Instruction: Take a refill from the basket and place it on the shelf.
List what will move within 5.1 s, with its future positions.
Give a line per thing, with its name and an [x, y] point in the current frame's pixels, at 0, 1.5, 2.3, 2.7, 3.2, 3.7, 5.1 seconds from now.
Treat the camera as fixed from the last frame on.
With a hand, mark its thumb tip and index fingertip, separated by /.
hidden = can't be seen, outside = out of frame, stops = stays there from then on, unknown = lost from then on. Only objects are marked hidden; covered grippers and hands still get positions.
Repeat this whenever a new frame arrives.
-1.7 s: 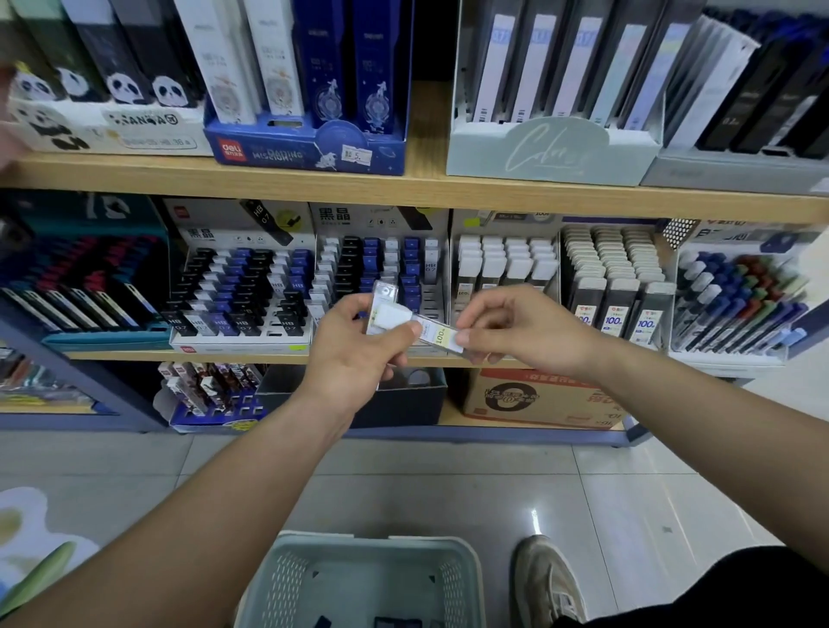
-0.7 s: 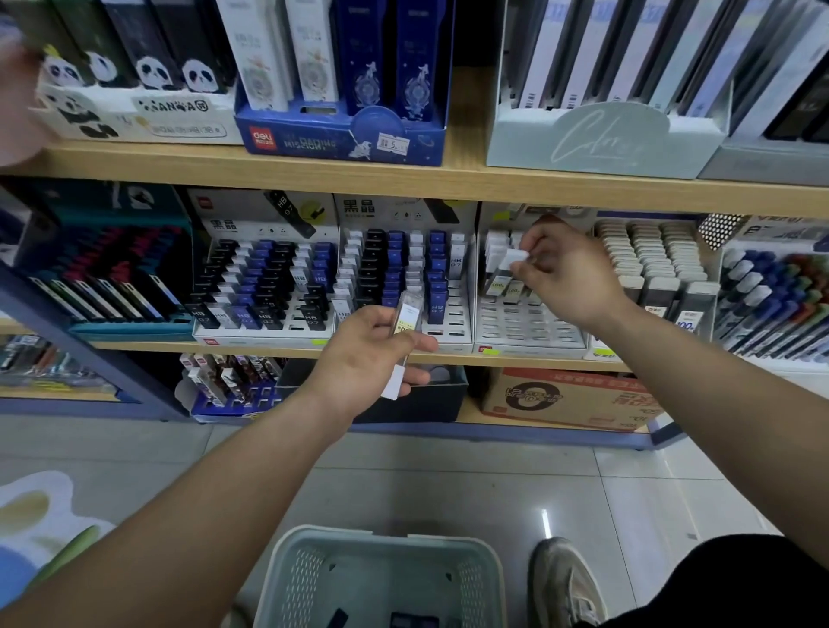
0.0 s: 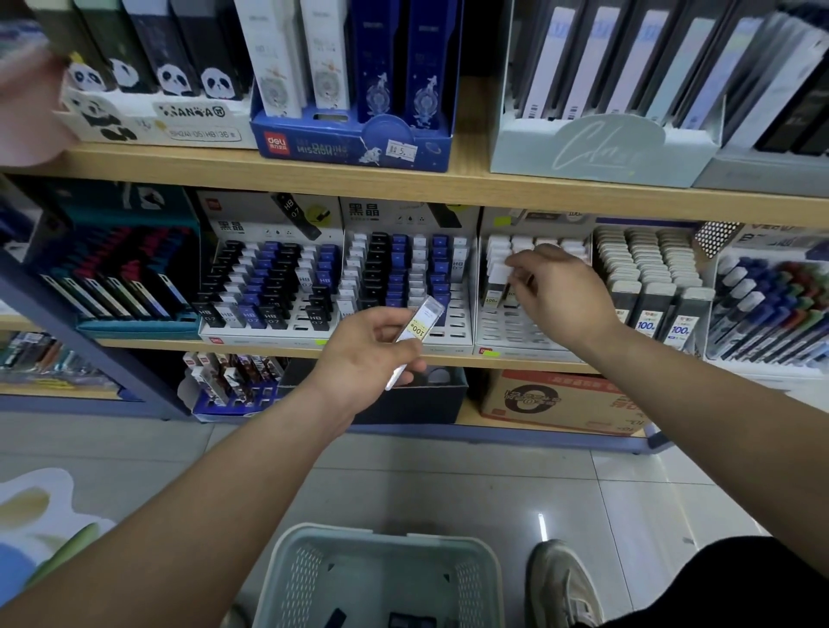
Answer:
white refill case with yellow label: [413, 341] [534, 286] [519, 288] [517, 291] [517, 291] hidden hidden
blue lead refill case: [335, 619] [335, 619] [335, 619] [335, 619] [335, 619] outside outside
left hand: [420, 343]/[419, 320] [452, 343]/[446, 320] [432, 354]/[431, 331] [387, 442]/[385, 415] outside outside/[256, 624] outside
right hand: [515, 277]/[507, 262] [546, 279]/[554, 275] [534, 287]/[525, 263] [455, 380]/[461, 364] outside/[353, 602] outside outside

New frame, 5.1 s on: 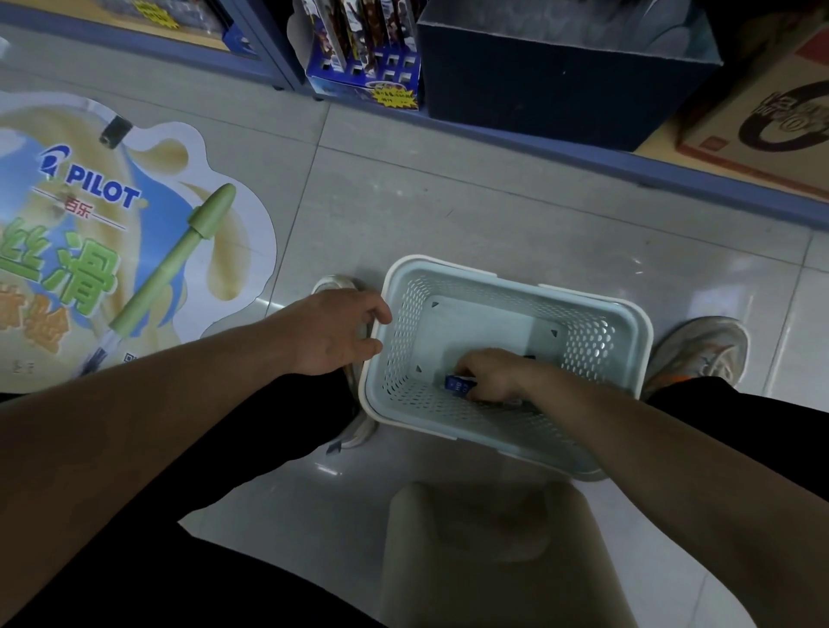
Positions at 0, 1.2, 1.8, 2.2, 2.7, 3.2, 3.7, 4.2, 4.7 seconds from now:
blue lead refill case: [460, 385] [659, 345] [639, 371] [639, 373] [641, 372] stops
left hand: [381, 345]/[390, 320] [514, 371]/[520, 333] [515, 374]/[518, 344] [522, 380]/[521, 350] [534, 374]/[530, 335] [524, 367]/[525, 343] [506, 351]/[520, 337] [495, 335]/[495, 328] [529, 375]/[530, 347]
right hand: [468, 393]/[461, 379] [649, 365]/[668, 365] [634, 378]/[645, 367] [637, 379]/[646, 366] [636, 375]/[647, 364] [636, 374]/[646, 364] stops

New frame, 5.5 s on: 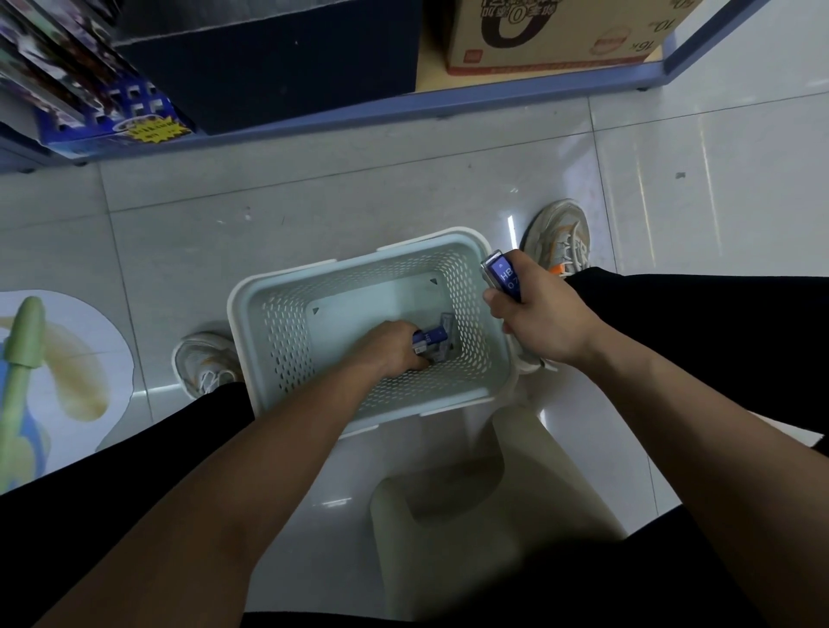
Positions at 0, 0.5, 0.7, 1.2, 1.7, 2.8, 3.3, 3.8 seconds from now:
blue lead refill case: [505, 277] [488, 277] [499, 264] [448, 281] [433, 265] outside outside outside
white refill case with yellow label: hidden hidden [501, 326] [443, 325] [416, 306] outside outside outside
blue lead refill case: [433, 338] [419, 280] [390, 256] [345, 271] [362, 255] outside hidden hidden
left hand: [430, 365]/[417, 352] [439, 308]/[430, 317] [432, 291]/[424, 286] [430, 281]/[405, 285] [407, 266]/[414, 275] outside outside outside
right hand: [483, 286]/[488, 273] [465, 288]/[473, 294] [464, 280]/[463, 287] [427, 296]/[399, 292] [417, 277]/[407, 276] outside outside outside

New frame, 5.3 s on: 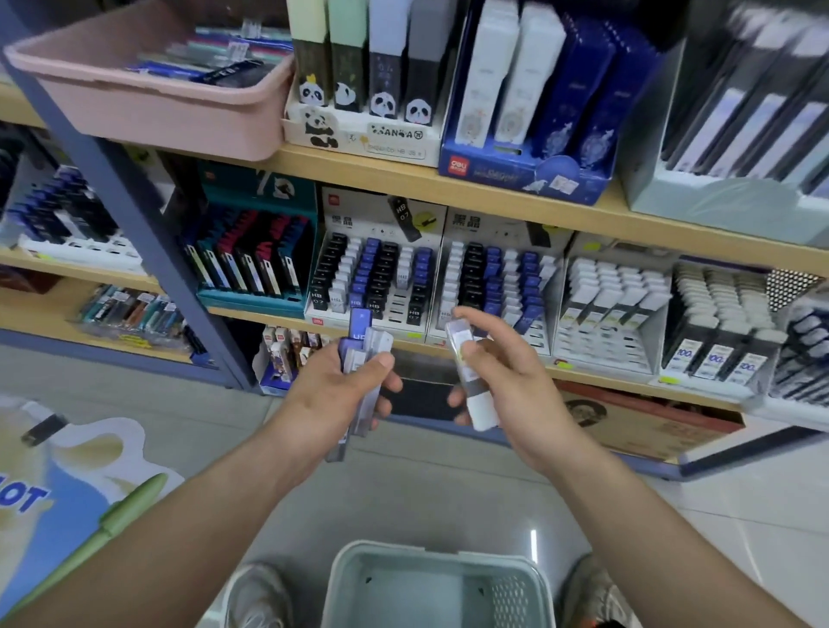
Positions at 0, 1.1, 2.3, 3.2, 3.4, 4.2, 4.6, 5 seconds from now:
white refill case with yellow label: [471, 374] [643, 316] hidden hidden hidden hidden hidden hidden
pale grey lead refill case: [372, 378] [531, 382] [537, 380] [585, 335] [588, 304] [557, 284] stops
pale grey lead refill case: hidden hidden hidden [503, 376] [490, 373] [463, 361] stops
pale grey lead refill case: [346, 401] [506, 399] [511, 397] [482, 394] [469, 390] [441, 381] [438, 381] [435, 381]
blue lead refill case: [348, 352] [516, 352] [521, 346] [495, 347] [482, 345] [453, 332] [450, 333] [445, 332]
blue lead refill case: [359, 328] [529, 331] [533, 325] [504, 330] [490, 328] [460, 314] [457, 315] [454, 313]
left hand: [388, 352]/[389, 356] [553, 362]/[553, 370] [563, 353]/[563, 358] [527, 356]/[525, 363] [512, 353]/[511, 363] [484, 340]/[482, 348] stops
right hand: [462, 345]/[452, 314] [659, 313]/[648, 308] [559, 345]/[553, 337] [608, 315]/[613, 310] [603, 291]/[608, 291] [572, 276]/[572, 272] [568, 278]/[567, 272] [563, 277]/[558, 273]

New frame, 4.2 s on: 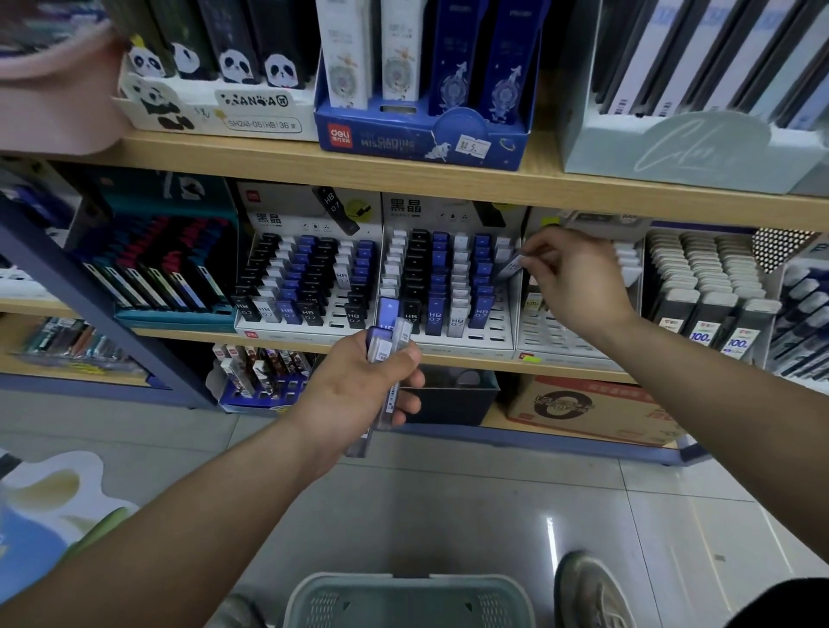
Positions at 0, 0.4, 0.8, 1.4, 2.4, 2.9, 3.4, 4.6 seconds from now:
pale grey lead refill case: [394, 372] [390, 372] [387, 372] [407, 375] [470, 336] [525, 277] [508, 283] hidden
pale grey lead refill case: [369, 398] [365, 398] [360, 398] [377, 400] [398, 407] [387, 422] [403, 400] [429, 374]
blue lead refill case: [380, 338] [376, 339] [371, 339] [390, 337] [412, 349] [410, 365] hidden [422, 356]
blue lead refill case: [387, 316] [383, 317] [379, 316] [400, 314] [421, 324] [406, 340] [406, 340] [414, 333]
left hand: [417, 344]/[417, 353] [413, 345]/[414, 354] [409, 343]/[412, 353] [432, 344]/[435, 350] [449, 365]/[439, 360] [425, 391]/[430, 369] [429, 376]/[433, 366] [437, 354]/[445, 353]
right hand: [526, 258]/[526, 253] [522, 260]/[521, 253] [517, 260]/[512, 256] [449, 295]/[441, 291] [495, 310]/[490, 288] [541, 262]/[539, 252] [520, 269]/[510, 261] [458, 331]/[450, 318]

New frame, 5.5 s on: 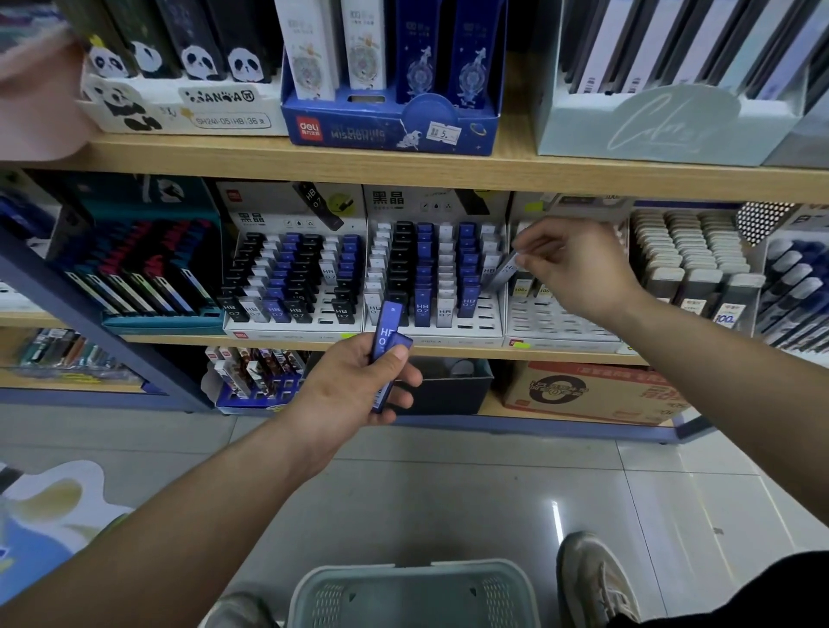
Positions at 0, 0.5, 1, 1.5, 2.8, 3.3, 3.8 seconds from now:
blue lead refill case: [390, 368] [391, 364] [387, 364] [387, 359] [313, 296] [315, 313] hidden
blue lead refill case: [386, 330] [384, 325] [379, 326] [380, 323] [201, 339] [182, 347] [298, 358]
left hand: [403, 343]/[415, 351] [402, 337]/[413, 347] [399, 341]/[411, 346] [400, 350]/[402, 342] [215, 354]/[234, 356] [191, 363]/[208, 356] [306, 374]/[326, 371]
right hand: [518, 257]/[514, 247] [501, 277]/[498, 269] [505, 259]/[502, 253] [468, 278]/[463, 277] [320, 282]/[309, 272] [310, 300]/[303, 290] [300, 325]/[295, 317]

